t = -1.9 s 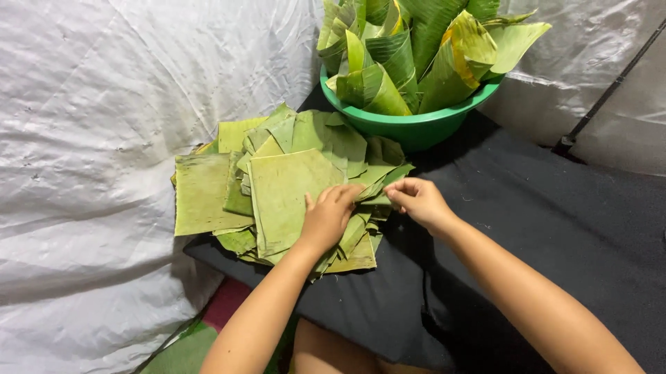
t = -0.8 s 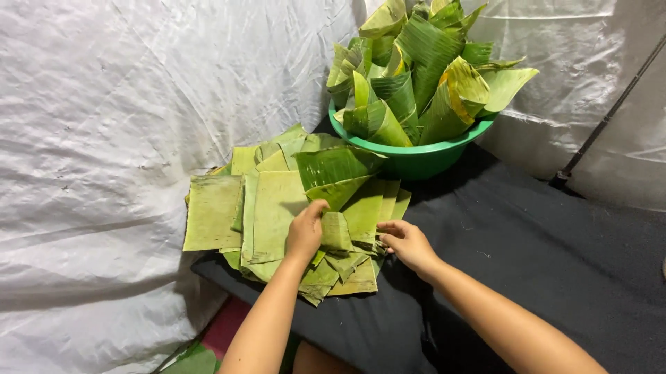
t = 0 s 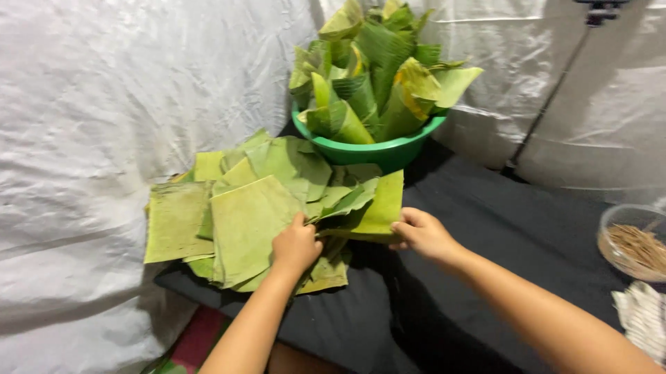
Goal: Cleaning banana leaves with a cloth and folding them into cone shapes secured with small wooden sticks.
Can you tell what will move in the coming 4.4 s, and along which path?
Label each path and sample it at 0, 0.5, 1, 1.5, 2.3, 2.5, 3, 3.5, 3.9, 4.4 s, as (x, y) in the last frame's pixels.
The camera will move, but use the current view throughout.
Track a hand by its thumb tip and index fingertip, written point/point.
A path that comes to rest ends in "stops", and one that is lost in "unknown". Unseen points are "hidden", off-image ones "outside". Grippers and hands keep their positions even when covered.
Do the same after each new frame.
long rectangular banana leaf piece: (377, 210) (476, 235) (494, 288) (493, 285) (471, 284) (508, 281) (464, 276) (480, 276) (478, 271) (480, 278)
white checkered cloth: (642, 317) (642, 317) outside outside (556, 289) (443, 284) (525, 288) (574, 292) (574, 292) (560, 294)
speckled banana leaf piece: (351, 197) (353, 211) (341, 231) stops
left hand: (316, 245)/(311, 236) (389, 246)/(395, 244) (426, 296)/(426, 280) (406, 313)/(435, 283) (419, 290)/(417, 289) (412, 301)/(406, 279) (420, 300)/(407, 269) (431, 299)/(438, 295) (434, 309)/(419, 304) (425, 298)/(422, 272)
right hand: (393, 226)/(396, 232) (562, 277)/(578, 287) (634, 340)/outside (652, 339)/outside (546, 273)/(550, 255) (428, 272)/(432, 248) (516, 286)/(509, 253) (497, 315)/(497, 289) (479, 320)/(484, 315) (547, 291)/(553, 279)

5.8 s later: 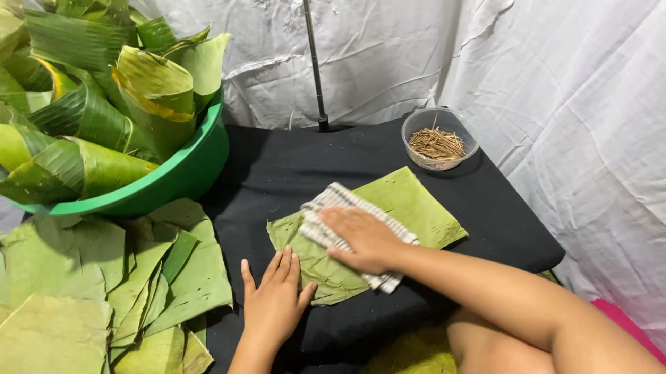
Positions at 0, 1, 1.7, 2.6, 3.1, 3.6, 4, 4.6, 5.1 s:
long rectangular banana leaf piece: (375, 226) (346, 246) (374, 253) (387, 235) (381, 237) (372, 251) (387, 224) (362, 252) (357, 255)
white checkered cloth: (356, 235) (506, 204) (487, 213) (341, 282) (350, 256) (410, 223) (342, 256) (396, 211) (364, 235)
left hand: (315, 285)/(291, 259) (270, 264)/(274, 248) (294, 281)/(291, 270) (314, 303)/(293, 272) (320, 306)/(292, 263) (322, 307)/(294, 264) (320, 306)/(291, 277) (320, 306)/(291, 265) (321, 309)/(291, 265)
right hand: (330, 249)/(322, 213) (437, 223)/(429, 221) (472, 217)/(478, 186) (310, 281)/(306, 278) (327, 264)/(319, 226) (393, 211)/(390, 204) (314, 282)/(303, 257) (361, 218)/(362, 189) (354, 212)/(355, 190)

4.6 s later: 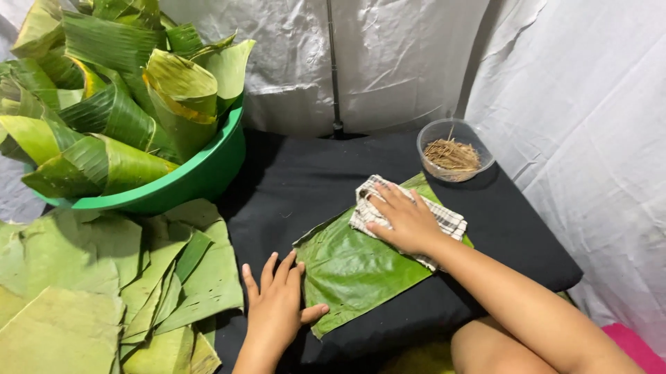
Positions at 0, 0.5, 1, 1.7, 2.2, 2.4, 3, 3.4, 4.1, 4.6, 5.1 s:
long rectangular banana leaf piece: (369, 260) (365, 263) (369, 268) (374, 256) (393, 239) (396, 238) (388, 245) (396, 234) (390, 243) (434, 242) (411, 255)
white checkered cloth: (406, 220) (374, 242) (381, 247) (387, 253) (388, 249) (379, 253) (332, 276) (380, 257) (337, 277) (366, 273) (497, 229)
left hand: (325, 311)/(299, 268) (326, 314)/(299, 269) (327, 320)/(297, 276) (331, 313)/(304, 268) (400, 233)/(381, 209) (386, 236)/(365, 213) (337, 258)/(318, 234) (391, 240)/(367, 217) (345, 254)/(325, 234) (328, 280)/(325, 277) (365, 335)/(366, 312)
right hand: (371, 226)/(373, 197) (365, 219)/(367, 197) (360, 255)/(350, 221) (371, 224)/(370, 214) (409, 221)/(394, 202) (406, 221)/(396, 202) (407, 224)/(398, 203) (407, 225)/(398, 203) (406, 225)/(402, 219) (386, 252)/(388, 250) (522, 203)/(507, 202)

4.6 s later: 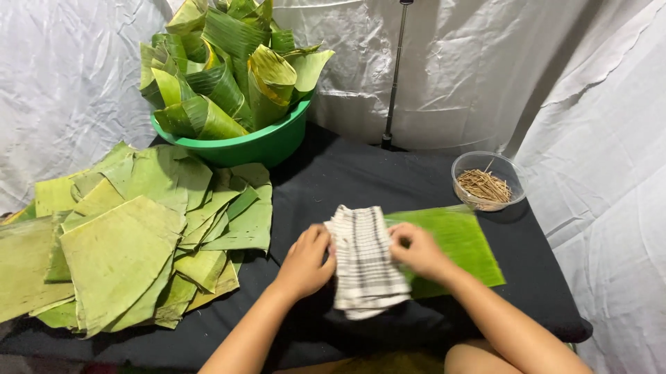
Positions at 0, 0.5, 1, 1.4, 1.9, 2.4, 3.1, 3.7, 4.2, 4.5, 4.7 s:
long rectangular banana leaf piece: (432, 249) (406, 254) (381, 242) (390, 246) (387, 249) (404, 241) (371, 251) (400, 244) (371, 249) (370, 251) (381, 247)
white checkered cloth: (366, 260) (498, 258) (522, 266) (522, 266) (516, 266) (358, 249) (408, 237) (357, 248) (415, 241) (435, 244) (387, 244)
left hand: (332, 254)/(330, 251) (349, 308)/(356, 289) (311, 221)/(312, 220) (313, 214)/(304, 202) (328, 271)/(321, 237) (337, 277)/(325, 237) (331, 283)/(319, 242) (331, 281)/(322, 238) stops
right hand: (390, 251)/(393, 251) (530, 242)/(517, 237) (450, 293)/(436, 255) (463, 234)/(462, 238) (503, 262)/(498, 237) (364, 236)/(357, 217) (397, 237)/(397, 210) (339, 246)/(339, 224) (405, 243)/(405, 211) (425, 237)/(426, 215) (375, 234)/(378, 215)

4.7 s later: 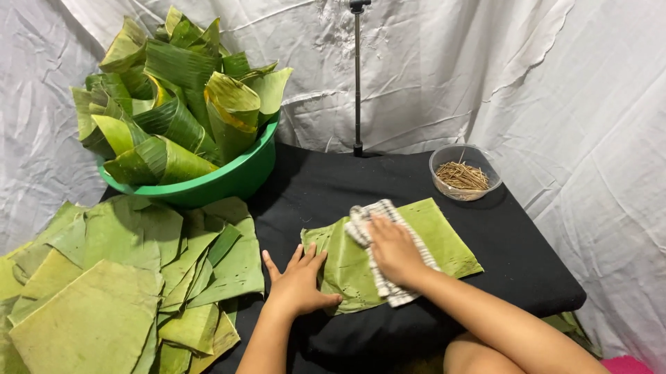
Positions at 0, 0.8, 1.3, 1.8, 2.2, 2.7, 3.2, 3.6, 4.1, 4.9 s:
long rectangular banana leaf piece: (383, 256) (394, 253) (380, 259) (388, 256) (388, 252) (381, 245) (380, 231) (379, 270) (379, 258) (381, 244)
white checkered cloth: (389, 251) (365, 260) (325, 268) (479, 249) (506, 250) stops
left hand: (338, 302)/(321, 254) (389, 248)/(362, 225) (340, 250)/(326, 234) (412, 252)/(409, 230) (335, 259)/(305, 220) (345, 264)/(323, 215) (335, 241)/(326, 230) (341, 261)/(340, 244) (337, 246)/(331, 241) (329, 241)/(329, 237)
right hand: (372, 242)/(370, 221) (409, 240)/(402, 220) (412, 237)/(403, 222) (487, 228)/(480, 200) (474, 213)/(476, 195) (428, 209)/(421, 198) (402, 162)/(400, 160) (395, 196)/(396, 198) (401, 243)/(397, 239) (412, 251)/(411, 240)

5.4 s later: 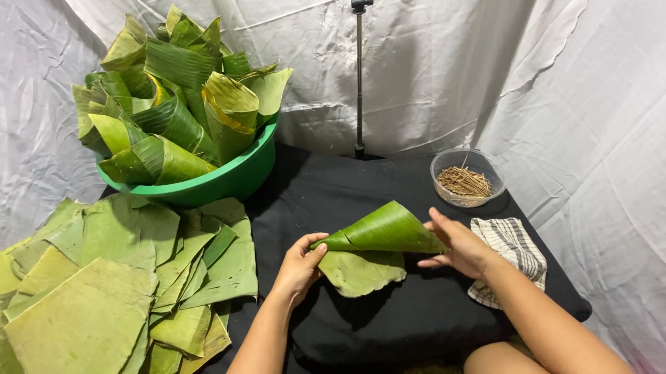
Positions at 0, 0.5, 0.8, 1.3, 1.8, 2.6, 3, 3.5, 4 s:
long rectangular banana leaf piece: (377, 244) (368, 250) (363, 249) (357, 254) (350, 255) (347, 265) (339, 264) (331, 260) (333, 261)
left hand: (323, 246)/(324, 235) (326, 244)/(324, 238) (320, 236)/(327, 241) (318, 242)/(333, 245) (306, 241)/(325, 239) (319, 237)/(318, 235) (321, 234)/(321, 238) (315, 239)/(317, 243) (317, 243)/(310, 240)
right hand: (432, 209)/(415, 232) (414, 246)/(404, 237) (400, 243)/(400, 215) (385, 250)/(383, 242) (387, 253)/(384, 250) (374, 263)/(379, 243) (369, 247)/(362, 258) (358, 276)/(342, 270) (362, 290)/(349, 279)

